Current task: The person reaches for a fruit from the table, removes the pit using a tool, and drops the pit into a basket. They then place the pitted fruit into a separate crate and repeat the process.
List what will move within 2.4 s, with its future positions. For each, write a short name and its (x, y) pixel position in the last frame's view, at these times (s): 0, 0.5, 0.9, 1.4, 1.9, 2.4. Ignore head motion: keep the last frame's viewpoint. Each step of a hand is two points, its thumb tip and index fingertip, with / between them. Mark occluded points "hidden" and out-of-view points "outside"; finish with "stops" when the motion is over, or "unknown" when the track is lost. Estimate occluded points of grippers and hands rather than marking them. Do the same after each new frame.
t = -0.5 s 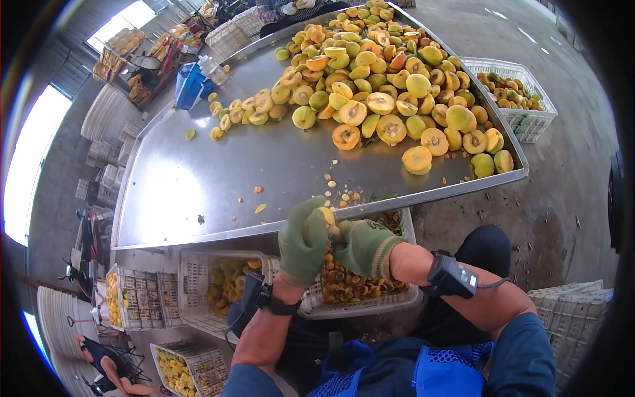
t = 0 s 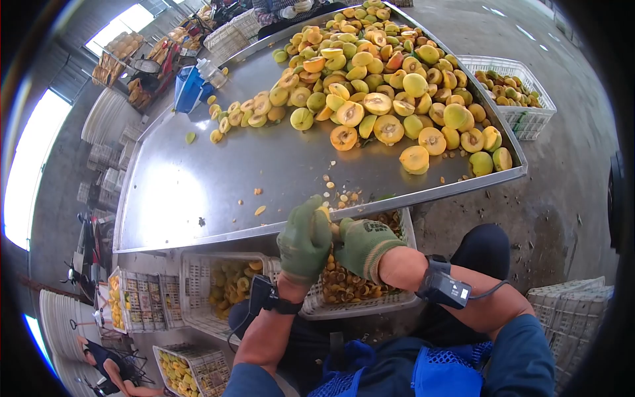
left hand: (318, 215)/(316, 199) (320, 211)/(319, 197) (329, 218)/(320, 197) (332, 222)/(330, 203) (309, 210)/(331, 206) (313, 212)/(334, 195)
right hand: (336, 246)/(340, 239) (339, 239)/(341, 235) (333, 250)/(328, 248) (339, 243)/(341, 232) (338, 249)/(338, 238) (342, 241)/(339, 231)

